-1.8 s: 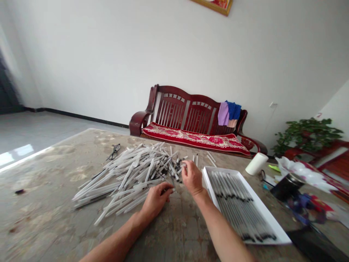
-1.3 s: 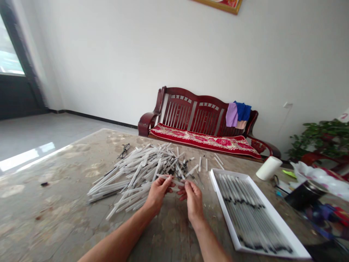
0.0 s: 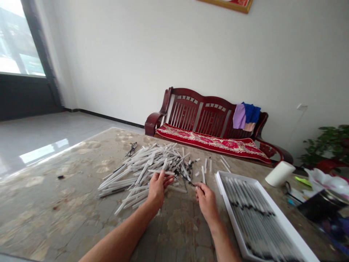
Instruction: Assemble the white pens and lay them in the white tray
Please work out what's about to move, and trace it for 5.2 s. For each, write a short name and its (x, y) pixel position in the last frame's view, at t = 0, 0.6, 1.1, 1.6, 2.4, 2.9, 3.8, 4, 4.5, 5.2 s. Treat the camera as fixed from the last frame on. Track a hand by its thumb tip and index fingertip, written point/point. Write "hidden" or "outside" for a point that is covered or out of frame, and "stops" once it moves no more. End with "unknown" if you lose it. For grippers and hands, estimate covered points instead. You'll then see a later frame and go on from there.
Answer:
white pen: (163, 172) (169, 173) (179, 182) (175, 177) (176, 179) (177, 180) stops
left hand: (165, 168)/(165, 173) (174, 172)/(172, 175) (183, 180)/(180, 182) (180, 177)/(176, 178) (182, 178)/(178, 179) (181, 179)/(178, 180) (183, 182)/(179, 182) stops
right hand: (196, 187)/(192, 185) (198, 188)/(193, 186) (198, 182)/(191, 183) (194, 184)/(191, 184) (191, 183)/(191, 183) (190, 184)/(190, 183) (192, 183)/(190, 191) stops

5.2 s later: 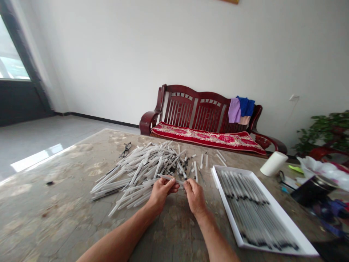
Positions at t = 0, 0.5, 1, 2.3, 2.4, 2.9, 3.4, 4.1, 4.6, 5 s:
white pen: (173, 180) (173, 180) (181, 180) (169, 173) (169, 173) (171, 176) (175, 180) (228, 198) (288, 216) (276, 196)
clear pen cap: hidden hidden hidden (196, 168) (194, 172) (189, 177) (186, 181) hidden hidden hidden
left hand: (177, 179)/(174, 180) (177, 179)/(174, 181) (178, 181)/(176, 185) (170, 171)/(169, 173) (170, 172)/(170, 173) (173, 174)/(173, 175) (175, 177)/(173, 178) (184, 195)/(184, 191) (184, 196)/(185, 197) (182, 196)/(183, 197)
right hand: (185, 180)/(184, 190) (187, 179)/(184, 192) (192, 177)/(191, 191) (198, 168)/(194, 167) (196, 170)/(195, 170) (188, 177)/(189, 176) (185, 181)/(186, 181) (227, 199)/(223, 198) (294, 229)/(290, 228) (285, 210)/(279, 206)

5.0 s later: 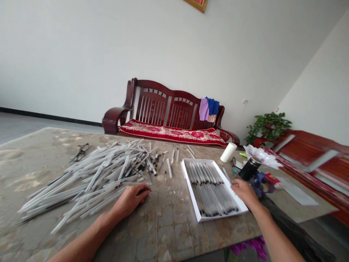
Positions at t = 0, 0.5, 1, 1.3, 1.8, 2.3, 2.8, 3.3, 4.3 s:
white pen: (228, 177) (216, 170) hidden hidden hidden hidden hidden hidden hidden
left hand: (150, 191)/(152, 193) (149, 192)/(151, 194) (149, 192)/(151, 194) (149, 193)/(151, 195) (149, 193)/(151, 195) (149, 193)/(151, 196) (149, 193)/(151, 195) (149, 194)/(151, 196) (148, 197)/(151, 200)
right hand: (232, 186)/(230, 184) (220, 176)/(217, 174) (223, 170)/(219, 172) (217, 168)/(211, 169) (210, 169)/(208, 168) unknown

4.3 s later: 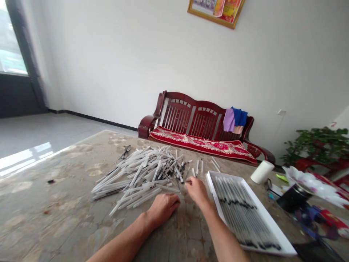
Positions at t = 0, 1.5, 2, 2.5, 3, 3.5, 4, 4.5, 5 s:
white pen: (184, 181) (173, 182) (170, 181) (166, 182) hidden hidden hidden hidden hidden
white pen: (194, 173) (194, 173) (194, 173) (195, 177) (188, 173) (172, 181) (168, 173) (175, 181) (177, 184)
thin pen refill: hidden hidden hidden hidden hidden (195, 177) (199, 177) (203, 176) (197, 177)
left hand: (178, 204)/(180, 208) (170, 177)/(168, 179) (168, 175)/(168, 179) (173, 181)/(174, 179) (175, 193)/(181, 177) (169, 181)/(172, 181) (168, 179)/(171, 181) (172, 183)/(174, 184) (173, 187)/(176, 187)
right hand: (188, 184)/(185, 183) (191, 180)/(186, 186) (185, 182)/(184, 189) (197, 186)/(198, 185) (197, 183)/(194, 184) (195, 181)/(194, 179) unknown

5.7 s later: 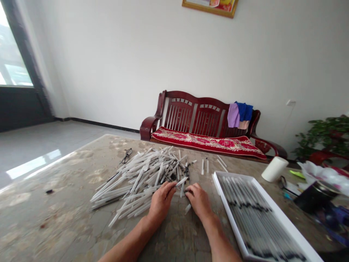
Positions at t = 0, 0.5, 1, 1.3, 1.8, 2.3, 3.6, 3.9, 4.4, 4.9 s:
white pen: (179, 183) (180, 187) (181, 187) (181, 188) (181, 188) (183, 191) (184, 193) (184, 194) (185, 194) (185, 196)
left hand: (175, 188)/(179, 186) (175, 189)/(179, 186) (176, 190)/(180, 187) (175, 190)/(180, 188) (176, 190)/(180, 188) (177, 192)/(181, 191) (178, 194)/(182, 193) (178, 194)/(182, 194) (177, 194)/(181, 194) (178, 197)/(183, 197)
right hand: (188, 193)/(185, 191) (194, 183)/(193, 181) (193, 185)/(192, 184) (192, 185)/(191, 184) (191, 185)/(190, 183) (191, 185)/(192, 193) (192, 186)/(193, 197) (193, 187)/(192, 194) (192, 186)/(193, 199) (191, 186)/(193, 197)

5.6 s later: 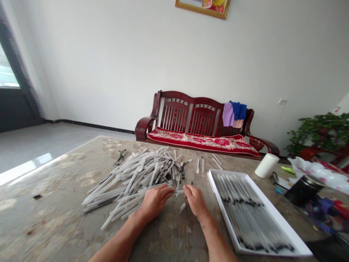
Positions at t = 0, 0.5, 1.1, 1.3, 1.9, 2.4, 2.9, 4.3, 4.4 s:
white pen: (178, 192) (182, 197) (223, 191) hidden hidden hidden hidden hidden hidden
left hand: (171, 192)/(175, 193) (175, 196)/(177, 195) (162, 186)/(164, 185) (166, 188)/(167, 189) (165, 189)/(172, 182) (169, 184)/(170, 183) (169, 182)/(168, 181) stops
right hand: (184, 185)/(185, 197) (185, 197)/(184, 202) (225, 190)/(226, 200) (211, 188)/(210, 192) (181, 190)/(180, 194) (183, 179)/(179, 187) (177, 182)/(178, 190) (180, 181)/(178, 185) (179, 181)/(178, 187)

